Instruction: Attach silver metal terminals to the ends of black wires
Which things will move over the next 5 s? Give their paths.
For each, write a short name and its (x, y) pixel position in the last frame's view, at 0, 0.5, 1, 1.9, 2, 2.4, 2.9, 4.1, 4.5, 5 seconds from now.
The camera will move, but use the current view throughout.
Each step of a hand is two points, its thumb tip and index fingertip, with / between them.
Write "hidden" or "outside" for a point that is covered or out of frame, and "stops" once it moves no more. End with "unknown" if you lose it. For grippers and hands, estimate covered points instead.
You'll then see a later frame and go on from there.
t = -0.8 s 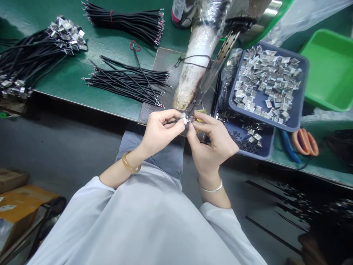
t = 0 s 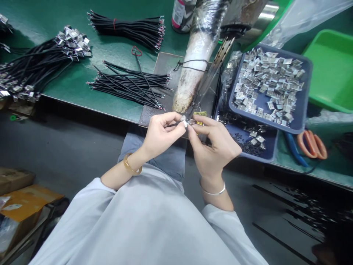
black wire: (172, 124) (169, 125) (169, 124) (169, 123) (168, 122) (168, 123) (168, 124) (165, 140) (168, 133) (168, 132)
silver metal terminal: (190, 123) (186, 124) (189, 122) (191, 121) (190, 121) (189, 122) (190, 122) (188, 134) (187, 128) (187, 125)
left hand: (189, 125)/(184, 129) (187, 126)/(183, 130) (198, 125)/(184, 130) (191, 124)/(185, 128) (189, 123)/(184, 128) (183, 125)/(184, 130) (184, 124)/(186, 129) (181, 140)/(184, 142) (183, 130)/(183, 134) (183, 126)/(184, 131)
right hand: (189, 126)/(188, 131) (188, 129)/(189, 137) (189, 125)/(188, 130) (189, 125)/(189, 131) (188, 125)/(189, 132) (188, 125)/(189, 132) (188, 126)/(190, 133) (215, 141)/(220, 135) (189, 132)/(189, 135) (189, 129)/(190, 133)

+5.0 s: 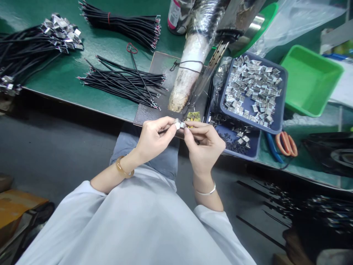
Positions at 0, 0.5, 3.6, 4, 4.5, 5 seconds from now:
silver metal terminal: hidden hidden hidden (198, 131) (187, 130) (192, 132)
thin silver solder wire: hidden hidden (233, 126) (210, 117) (205, 115) (205, 115)
right hand: (184, 129)/(185, 133) (183, 129)/(183, 133) (231, 129)/(231, 136) (199, 136)/(197, 138) (188, 134)/(186, 136) (198, 138)/(194, 137)

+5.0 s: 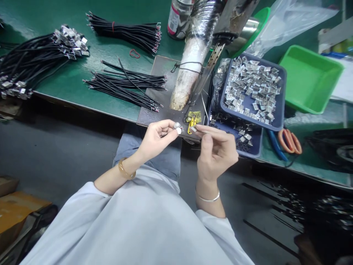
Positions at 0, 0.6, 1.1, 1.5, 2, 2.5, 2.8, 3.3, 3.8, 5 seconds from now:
black wire: (164, 133) (171, 135) (168, 132) (166, 128) (166, 122) (165, 122) (166, 125) (167, 121) (167, 125) (165, 127)
silver metal terminal: (194, 130) (185, 130) (187, 128) (184, 128) (184, 120) (183, 120) (187, 121) (186, 120) (186, 123) (183, 123)
thin silver solder wire: (205, 113) (189, 131) (193, 129) (189, 131) (188, 124) (186, 124) (192, 122) hidden hidden hidden
left hand: (191, 133)/(181, 132) (182, 135)/(183, 134) (184, 135)/(182, 137) (183, 130)/(178, 132) (187, 120)/(181, 126) (185, 121)/(181, 126) (182, 124)/(184, 128) (181, 121)/(184, 125) (181, 126)/(183, 130) (180, 126)/(180, 126)
right hand: (199, 135)/(196, 134) (187, 133)/(187, 136) (193, 132)/(193, 134) (189, 134)/(191, 136) (187, 128)/(187, 131) (186, 127)/(186, 132) (189, 126)/(189, 129) (188, 123)/(187, 127) (188, 128)/(190, 132) (184, 127)/(185, 133)

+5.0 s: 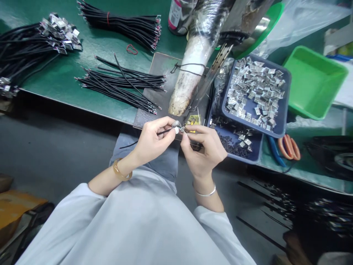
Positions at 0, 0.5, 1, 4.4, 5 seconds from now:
black wire: (163, 132) (159, 143) (159, 142) (161, 146) (165, 143)
silver metal terminal: (182, 129) (181, 152) (179, 139) (183, 147) (188, 148)
thin silver solder wire: hidden (235, 133) (229, 113) hidden (221, 112)
left hand: (179, 132)/(178, 131) (184, 152)/(174, 148) (181, 144)/(179, 142) (180, 149)/(173, 150) (188, 150)/(178, 148)
right hand: (183, 133)/(183, 139) (227, 132)/(223, 137) (218, 132)/(215, 132) (317, 92)/(293, 93) (220, 128)/(215, 127)

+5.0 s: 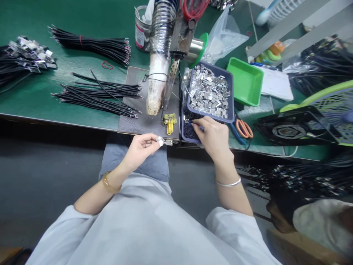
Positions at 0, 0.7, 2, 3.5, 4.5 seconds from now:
black wire: (149, 142) (148, 142) (151, 151) (149, 129) (154, 160)
silver metal terminal: (169, 142) (167, 139) (166, 142) (162, 123) hidden
thin silver solder wire: (190, 110) (205, 127) hidden hidden hidden
left hand: (168, 144)/(161, 145) (168, 139)/(159, 142) (162, 145)/(162, 152) (158, 126)/(161, 128) (159, 182)/(160, 190)
right hand: (193, 123)/(189, 123) (207, 126)/(206, 130) (166, 134)/(171, 145) (163, 127)/(164, 132) (151, 156)/(157, 161)

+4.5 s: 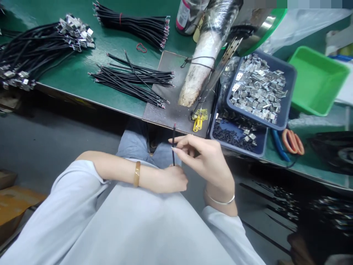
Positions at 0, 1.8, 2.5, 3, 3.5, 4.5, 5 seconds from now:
black wire: (174, 153) (164, 129) (175, 131) (174, 128) (172, 124) (176, 117) (174, 119)
silver metal terminal: hidden (260, 98) (198, 124) (203, 126) (198, 121) (199, 112) (192, 117)
left hand: (172, 175)/(173, 184) (190, 128)/(177, 131) (193, 130)/(187, 132) (201, 126)/(187, 128) (203, 124)/(186, 126) (207, 114)/(190, 123) (201, 120)/(189, 126)
right hand: (175, 149)/(180, 155) (263, 94)/(266, 96) (200, 129)/(200, 130) (199, 129)/(201, 131) (201, 127)/(202, 130) (194, 122)/(193, 126) (193, 124)/(193, 130)

